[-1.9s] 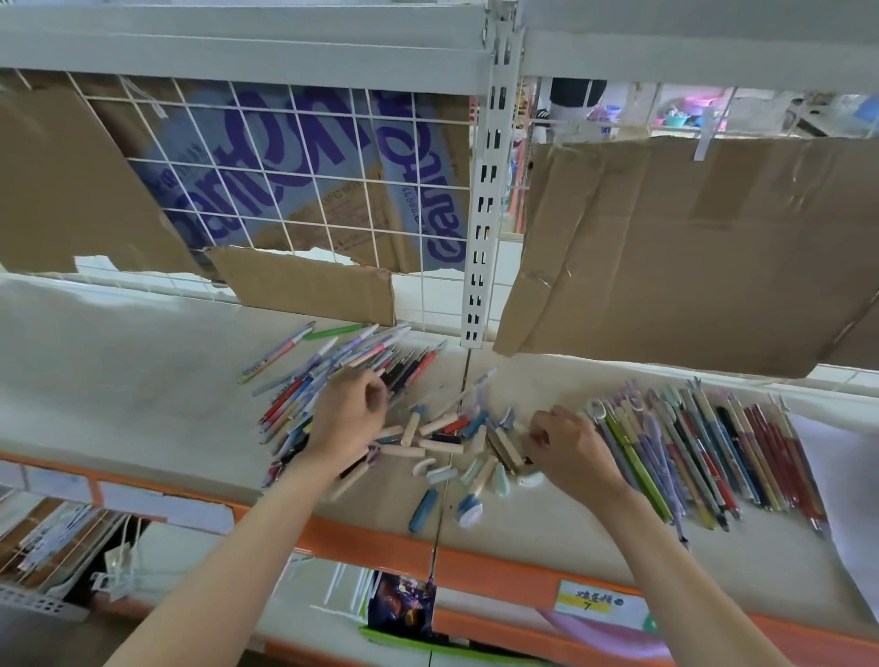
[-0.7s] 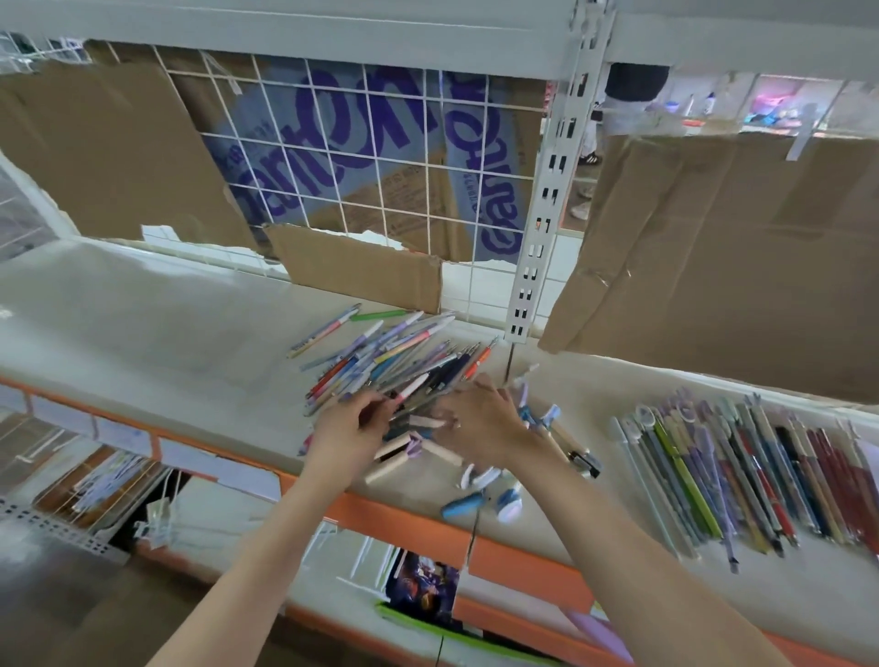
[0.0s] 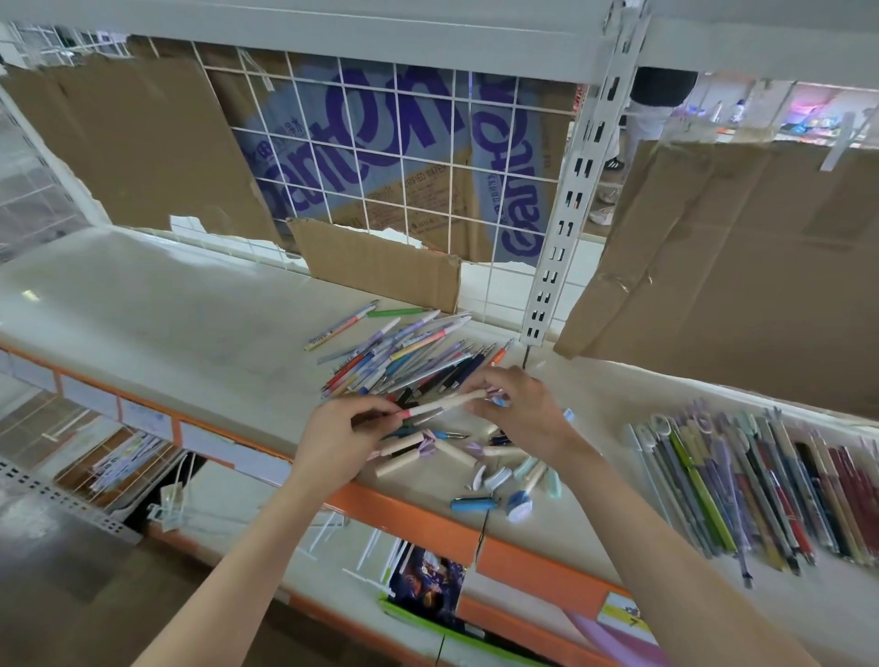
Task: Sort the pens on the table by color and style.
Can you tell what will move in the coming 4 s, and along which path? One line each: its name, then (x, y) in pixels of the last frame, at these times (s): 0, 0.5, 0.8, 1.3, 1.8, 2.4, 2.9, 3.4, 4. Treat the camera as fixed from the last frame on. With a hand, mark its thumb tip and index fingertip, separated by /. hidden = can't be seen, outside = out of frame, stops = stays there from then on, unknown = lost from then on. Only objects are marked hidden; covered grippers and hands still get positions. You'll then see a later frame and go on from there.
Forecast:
pink and yellow pen: (419, 410) (436, 414) (497, 400) (615, 456) (627, 471) (643, 491) stops
pink and yellow pen: hidden hidden hidden hidden hidden (374, 392) (402, 409) (435, 404) (461, 400)
cream cap with pink topper: (474, 395) (474, 401) (532, 384) (615, 395) (616, 415) (619, 441) stops
cream cap with pink topper: hidden hidden hidden hidden hidden hidden (445, 388) (500, 369) (481, 367)
left hand: (401, 415)/(410, 414) (442, 414)/(450, 417) (483, 410)/(488, 412) (427, 341)/(435, 327) (403, 361)/(401, 369) (361, 401)/(363, 403) (401, 410)/(405, 421) (422, 416)/(428, 426) (460, 405)/(470, 420)
right hand: (462, 403)/(459, 396) (468, 394)/(471, 408) (512, 389)/(508, 389) (600, 414)/(600, 410) (614, 434)/(611, 409) (420, 434)/(414, 424) (454, 421)/(466, 413) (470, 382)/(479, 397) (456, 391)/(452, 412)

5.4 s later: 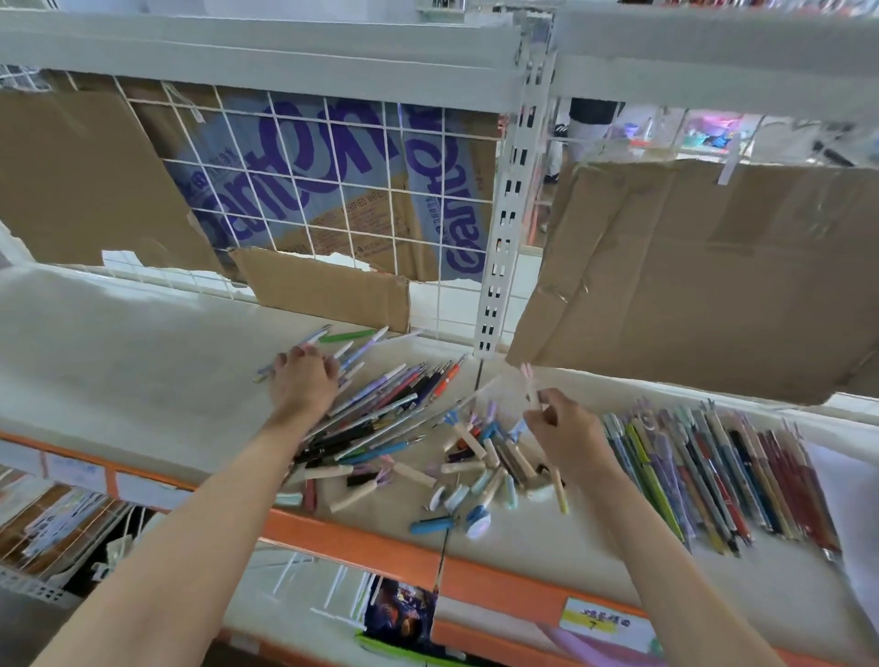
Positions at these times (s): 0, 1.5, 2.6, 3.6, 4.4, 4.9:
pink and yellow pen: (545, 440) (584, 485) stops
purple and cream pen: hidden (339, 438) (402, 449) (584, 478) stops
cream cap with pink topper: (530, 389) (557, 441) (557, 441) hidden hidden hidden
cream cap with purple topper: hidden (411, 475) (433, 427) (558, 436) (560, 441) hidden
cream cap with purple topper: hidden hidden hidden hidden (381, 494) (451, 415)
left hand: (327, 355)/(315, 355) (336, 438)/(339, 440) (404, 444)/(417, 465) (377, 437)/(384, 434) (368, 440)/(363, 442) (372, 447)/(375, 450)
right hand: (530, 411)/(526, 407) (428, 458)/(431, 452) (439, 409)/(439, 425) (564, 443)/(556, 416) (382, 493)/(386, 478) (452, 417)/(453, 411)

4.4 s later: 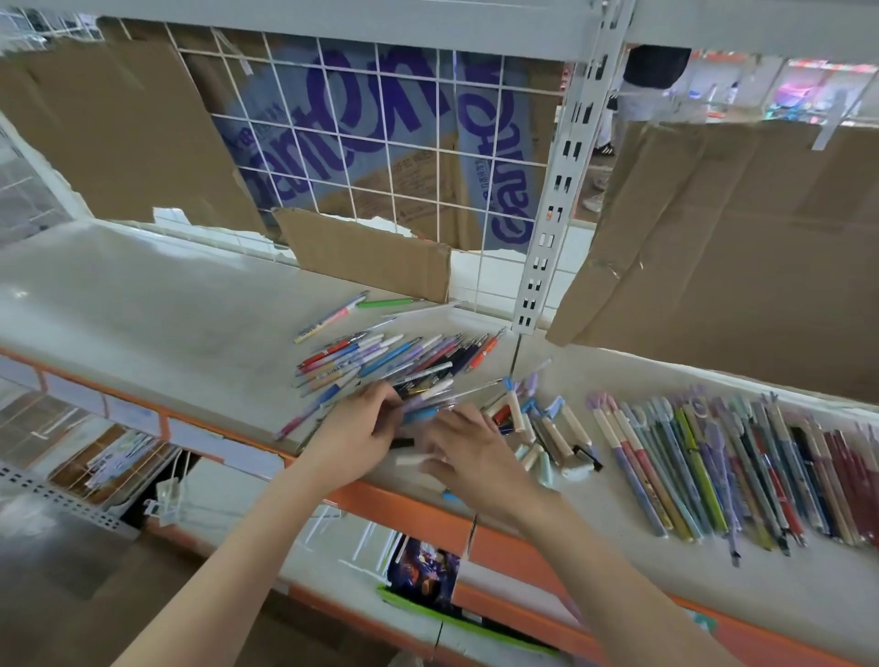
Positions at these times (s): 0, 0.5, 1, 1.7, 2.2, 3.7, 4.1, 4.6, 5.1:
purple and cream pen: (416, 399) (421, 404) (451, 422) (563, 414) (621, 404) hidden hidden hidden hidden
cream cap with purple topper: (416, 459) (491, 388) (482, 409) (588, 387) (660, 364) hidden hidden hidden hidden
left hand: (405, 406)/(400, 407) (409, 413)/(413, 416) (449, 422)/(451, 441) (551, 427)/(556, 440) (605, 454)/(587, 419) (433, 386)/(427, 382) (417, 393)/(419, 379) (365, 438)/(370, 425) (380, 403)/(373, 405)
right hand: (417, 458)/(421, 445) (492, 389)/(494, 383) (489, 402)/(497, 386) (581, 392)/(565, 399) (632, 374)/(633, 401) (520, 418)/(507, 410) (547, 425)/(536, 426) (470, 425)/(469, 434) (488, 432)/(481, 413)

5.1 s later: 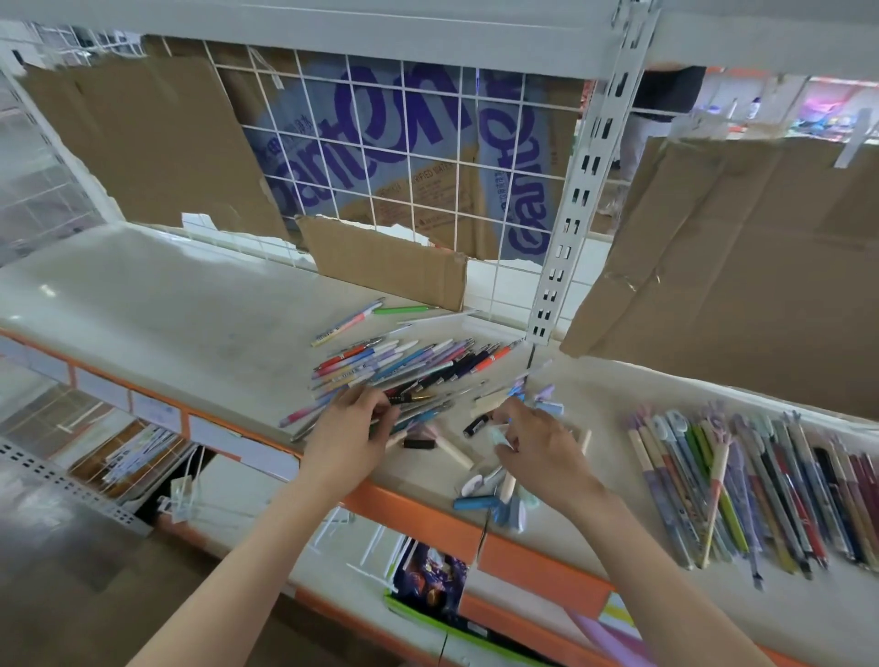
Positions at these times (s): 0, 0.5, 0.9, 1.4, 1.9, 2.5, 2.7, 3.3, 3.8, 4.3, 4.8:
pale blue pen: hidden (410, 367) (433, 366) (465, 397) (482, 413) (514, 391) (605, 442) (612, 468) hidden hidden hidden
pale blue pen: hidden hidden hidden hidden hidden hidden hidden (422, 417) (480, 432) (493, 425) (504, 428)
pale mint pen cap: hidden (519, 405) (532, 394) (538, 391) (526, 391) (550, 365) (593, 370) (598, 430) hidden hidden hidden
pale mint pen cap: hidden hidden hidden hidden hidden hidden hidden (530, 481) (538, 444) (546, 403) (538, 406)
left hand: (394, 408)/(387, 409) (411, 365)/(407, 365) (446, 378)/(463, 367) (461, 406)/(476, 397) (473, 420)/(490, 412) (507, 401)/(506, 412) (414, 374)/(411, 374) (423, 397)/(423, 395) (476, 438)/(484, 434) (476, 432)/(483, 429) (495, 430)/(507, 449)
right hand: (500, 440)/(493, 421) (518, 411)/(515, 415) (531, 393)/(522, 389) (539, 389)/(538, 391) (525, 388)/(519, 389) (526, 372)/(534, 348) (581, 379)/(595, 364) (516, 481)/(526, 480) (557, 403)/(560, 403) (548, 399)/(539, 394) (530, 401)/(525, 400)

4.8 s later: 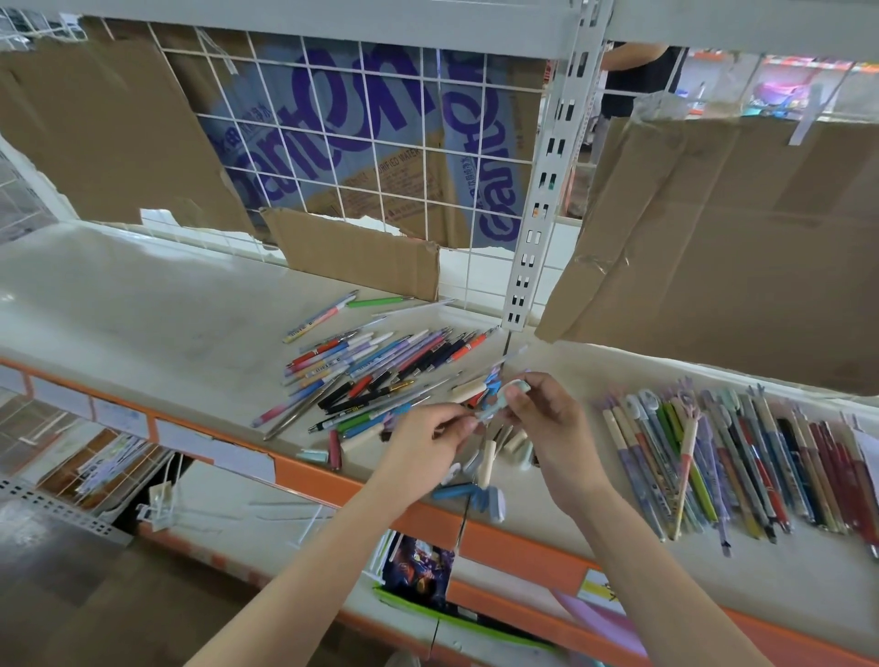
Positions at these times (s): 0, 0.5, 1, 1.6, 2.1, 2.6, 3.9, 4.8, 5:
pale blue pen: (479, 415) (592, 472) hidden hidden hidden hidden hidden hidden hidden
pale translucent pen: hidden hidden hidden (401, 405) (452, 401) (472, 411) (532, 394) (521, 449) (522, 449)
pale mint pen cap: (512, 392) (573, 407) hidden hidden hidden hidden hidden hidden hidden
left hand: (471, 418)/(483, 437) (402, 401)/(405, 401) (393, 401)/(390, 391) (409, 417)/(386, 405) (442, 405)/(461, 393) (458, 417)/(473, 412) (425, 395)/(437, 397) (460, 461)/(458, 445) (456, 440)/(453, 434)
right hand: (504, 388)/(499, 387) (561, 407)/(564, 397) (582, 422)/(586, 404) (508, 451)/(530, 453) (524, 390)/(514, 386) (511, 392)/(502, 387) (548, 358)/(543, 369) (539, 388)/(523, 376) (543, 387)/(524, 374)

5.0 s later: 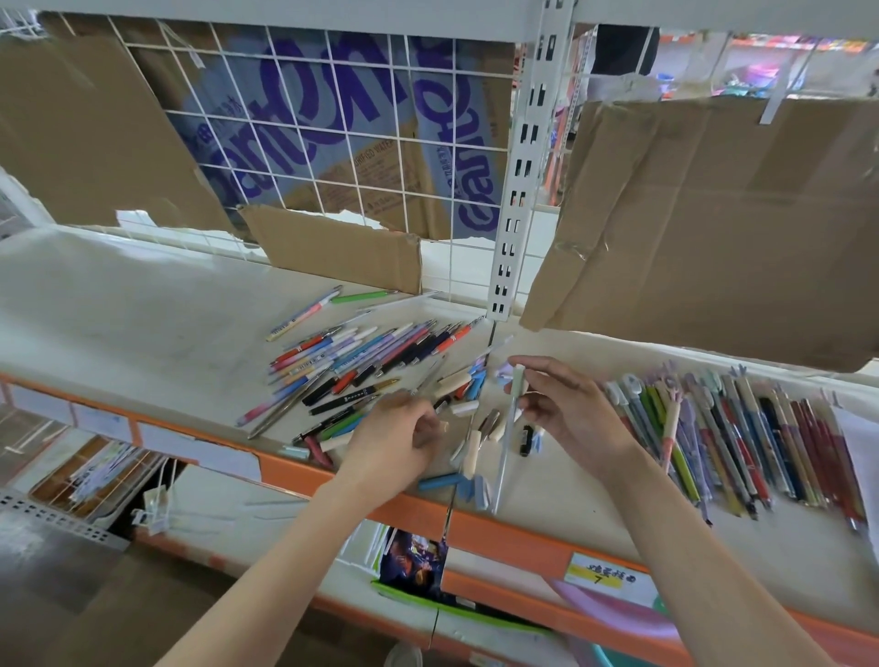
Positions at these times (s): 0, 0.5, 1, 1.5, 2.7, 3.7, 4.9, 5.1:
pale translucent pen: (507, 437) (495, 393) (594, 458) (594, 458) (594, 458) hidden hidden hidden
pale gray pen: hidden hidden (424, 385) (426, 403) (431, 412) (448, 415) (596, 463) (596, 463)
slim white pen: hidden hidden hidden hidden hidden hidden (414, 370) (418, 388)
whitish pen cap: (518, 378) (541, 397) (562, 414) (562, 414) (562, 414) hidden hidden hidden
whitish pen cap: hidden hidden hidden (458, 409) (468, 418) (480, 395) (559, 414) hidden
left hand: (441, 431)/(438, 425) (474, 410)/(487, 429) (411, 403)/(420, 408) (417, 419)/(421, 423) (418, 427)/(421, 429) (433, 427)/(445, 442) (392, 390)/(394, 386) (396, 407)/(404, 405)
right hand: (526, 375)/(507, 363) (540, 354)/(529, 351) (454, 449)/(434, 432) (473, 404)/(462, 395) (465, 420)/(466, 414) (470, 399)/(467, 396) (431, 448)/(428, 443) (459, 403)/(459, 411)

